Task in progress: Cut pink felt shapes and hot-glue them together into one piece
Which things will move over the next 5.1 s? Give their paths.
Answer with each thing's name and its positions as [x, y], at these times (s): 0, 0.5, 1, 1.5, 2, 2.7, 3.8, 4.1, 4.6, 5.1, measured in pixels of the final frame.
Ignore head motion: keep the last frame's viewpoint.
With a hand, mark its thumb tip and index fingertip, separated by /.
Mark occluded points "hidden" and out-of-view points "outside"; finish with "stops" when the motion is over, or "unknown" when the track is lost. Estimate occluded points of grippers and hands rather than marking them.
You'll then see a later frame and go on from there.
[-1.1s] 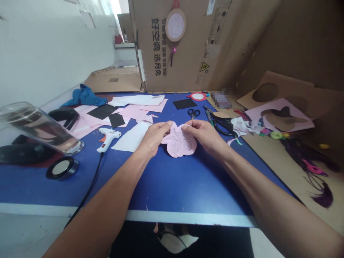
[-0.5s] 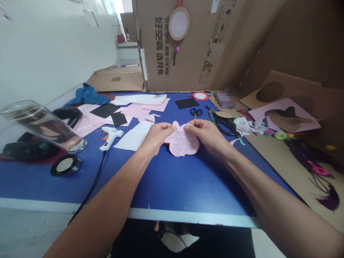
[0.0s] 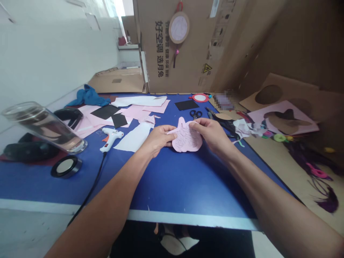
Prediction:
left hand: [178, 136]/[180, 131] [176, 135]/[179, 129] [175, 129]/[178, 130] [176, 132]/[179, 130] [177, 134]/[178, 131] [176, 134]/[178, 131] [178, 134]/[178, 131] [177, 127]/[178, 133] [176, 130]/[176, 133] [176, 131]/[176, 133]

